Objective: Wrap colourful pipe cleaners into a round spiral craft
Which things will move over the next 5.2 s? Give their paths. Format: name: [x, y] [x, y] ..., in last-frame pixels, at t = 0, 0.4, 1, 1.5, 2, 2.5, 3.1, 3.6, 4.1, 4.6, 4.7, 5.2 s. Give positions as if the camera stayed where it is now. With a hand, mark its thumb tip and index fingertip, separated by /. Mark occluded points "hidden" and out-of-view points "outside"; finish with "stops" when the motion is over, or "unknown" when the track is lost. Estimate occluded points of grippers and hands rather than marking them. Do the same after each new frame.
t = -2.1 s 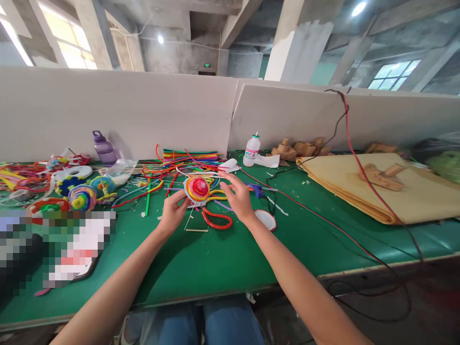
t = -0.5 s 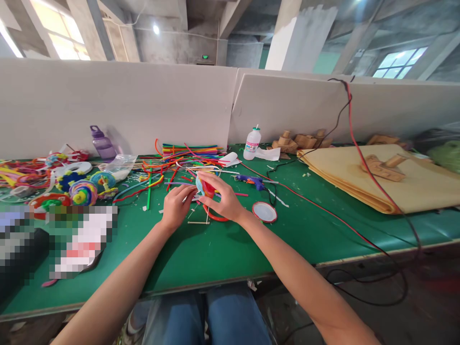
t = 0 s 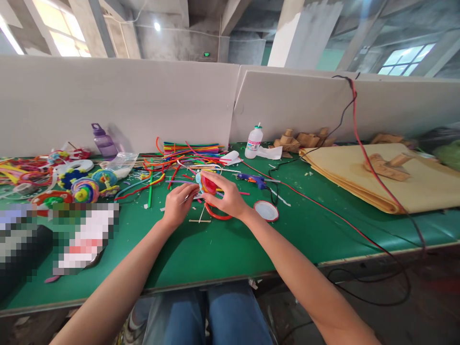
rainbow pipe cleaner spiral craft: [206, 183] [198, 175] [205, 181] [206, 182] [206, 183] [207, 183] [207, 184] [206, 183] [206, 184] [205, 181] [205, 181] [201, 182]
right hand: [202, 195]/[198, 172] [224, 169]/[221, 159] [204, 192]/[204, 166] [210, 188]/[202, 173] [212, 188]/[203, 173] [213, 190]/[202, 176] [212, 191]/[201, 177] [208, 193]/[201, 177] [210, 190]/[202, 178] [209, 190]/[202, 172] [209, 189]/[202, 174] [201, 197]/[201, 169]

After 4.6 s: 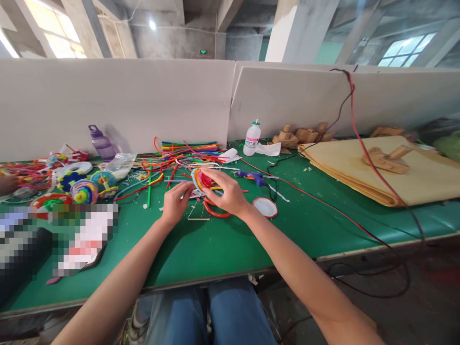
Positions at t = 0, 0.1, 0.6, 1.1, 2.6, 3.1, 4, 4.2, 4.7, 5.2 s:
rainbow pipe cleaner spiral craft: [203, 179] [202, 179] [198, 180] [200, 185] [159, 164] [156, 162] [188, 174] [192, 180] [195, 173] [180, 168]
pink pipe cleaner: hidden hidden hidden hidden hidden [188, 161] [201, 158] [212, 158] [213, 160] [222, 182]
left hand: [193, 188]/[198, 185] [193, 188]/[198, 185] [188, 186]/[193, 185] [189, 188]/[194, 187] [169, 172]/[168, 170] [168, 172]/[166, 171] [191, 185]/[193, 181] [194, 188]/[194, 185] [190, 183]/[191, 185] [182, 178]/[179, 176]
right hand: [206, 188]/[199, 171] [206, 187]/[199, 172] [199, 195]/[197, 167] [197, 199]/[193, 169] [197, 174]/[195, 173] [194, 167]/[194, 171] [191, 168]/[193, 168] [198, 172]/[196, 167] [206, 163]/[203, 161] [198, 178]/[195, 182]

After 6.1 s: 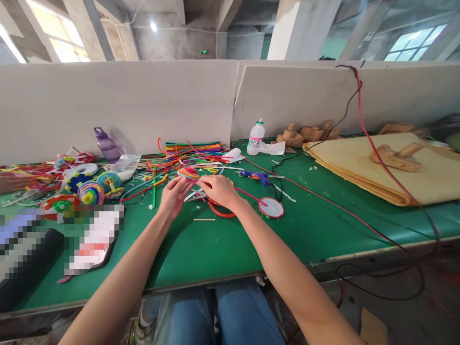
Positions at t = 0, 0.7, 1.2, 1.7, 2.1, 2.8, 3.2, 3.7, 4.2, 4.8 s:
rainbow pipe cleaner spiral craft: [188, 173] [190, 175] [191, 175] [184, 170] [172, 168] [192, 175] [196, 181] [210, 202] [215, 204] [215, 204]
pink pipe cleaner: [230, 188] [233, 189] [233, 189] [223, 186] [201, 181] [211, 168] [214, 178] [218, 181] [206, 188] [199, 195]
left hand: [186, 178]/[183, 179] [193, 183]/[191, 183] [193, 182]/[191, 184] [185, 178]/[182, 179] [169, 177]/[169, 177] [189, 182]/[184, 184] [190, 189]/[184, 189] [201, 210]/[199, 208] [207, 212]/[205, 211] [207, 212]/[207, 210]
right hand: [198, 182]/[197, 187] [199, 182]/[199, 186] [197, 185]/[199, 189] [202, 178]/[205, 180] [207, 182]/[210, 189] [217, 165]/[216, 168] [218, 176]/[217, 173] [218, 176]/[213, 169] [216, 184]/[207, 186] [206, 188]/[200, 178]

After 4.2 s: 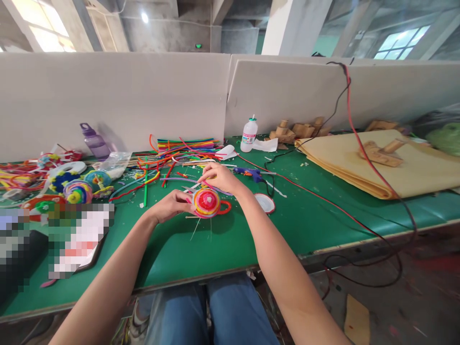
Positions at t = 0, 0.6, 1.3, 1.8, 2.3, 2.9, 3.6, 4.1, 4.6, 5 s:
rainbow pipe cleaner spiral craft: [206, 201] [207, 201] [211, 196] [210, 197] [211, 193] [210, 192] [210, 193] [211, 192] [207, 185] [189, 167]
pink pipe cleaner: [197, 185] [191, 192] [193, 194] [192, 194] [190, 193] [190, 194] [191, 195] [192, 192] [194, 187] [176, 165]
left hand: [198, 210]/[197, 208] [198, 209]/[198, 207] [199, 200]/[198, 202] [199, 200]/[198, 203] [198, 198]/[197, 201] [198, 198]/[197, 202] [199, 200]/[197, 203] [201, 198]/[198, 202] [199, 193]/[199, 195] [186, 180]/[187, 182]
right hand: [208, 181]/[198, 183] [197, 185]/[192, 175] [200, 179]/[195, 180] [199, 177]/[193, 179] [220, 171]/[221, 178] [207, 172]/[207, 163] [213, 165]/[213, 166] [205, 169]/[198, 175] [205, 167]/[197, 172] [198, 165]/[198, 164]

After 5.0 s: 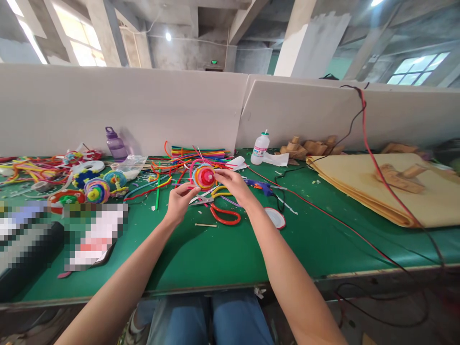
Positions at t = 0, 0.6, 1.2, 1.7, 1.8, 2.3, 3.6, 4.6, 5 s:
rainbow pipe cleaner spiral craft: [204, 176] [206, 176] [203, 177] [201, 175] [201, 175] [202, 173] [200, 175] [195, 176] [194, 177]
pink pipe cleaner: [192, 172] [191, 173] [192, 174] [190, 174] [190, 174] [192, 174] [197, 190] stops
left hand: [201, 188]/[201, 190] [194, 184]/[194, 180] [195, 185]/[196, 183] [195, 187]/[197, 184] [196, 187]/[197, 184] [197, 189]/[199, 179] [211, 201]/[211, 205] [201, 190]/[198, 196] [199, 188]/[197, 193]
right hand: [213, 175]/[212, 174] [215, 176]/[216, 173] [216, 173]/[217, 168] [197, 185]/[197, 189] [197, 184]/[198, 188] [200, 184]/[202, 187] [199, 187]/[201, 187] [200, 187]/[202, 190] [200, 188]/[199, 191]

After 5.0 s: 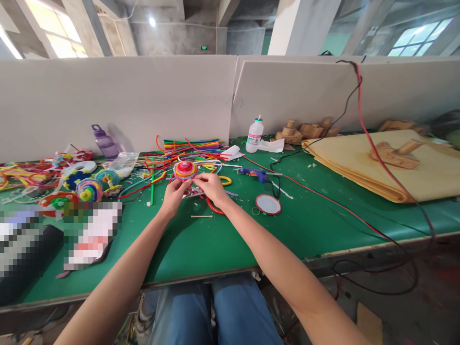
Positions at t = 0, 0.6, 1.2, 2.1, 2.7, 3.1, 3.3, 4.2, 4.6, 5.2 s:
right hand: [193, 179]/[193, 183] [193, 178]/[192, 183] [195, 179]/[193, 183] [199, 175]/[197, 181] [197, 176]/[194, 182] [195, 178]/[193, 185] [196, 177]/[191, 180] [198, 176]/[200, 173] [196, 176]/[195, 174] [194, 178]/[194, 176]

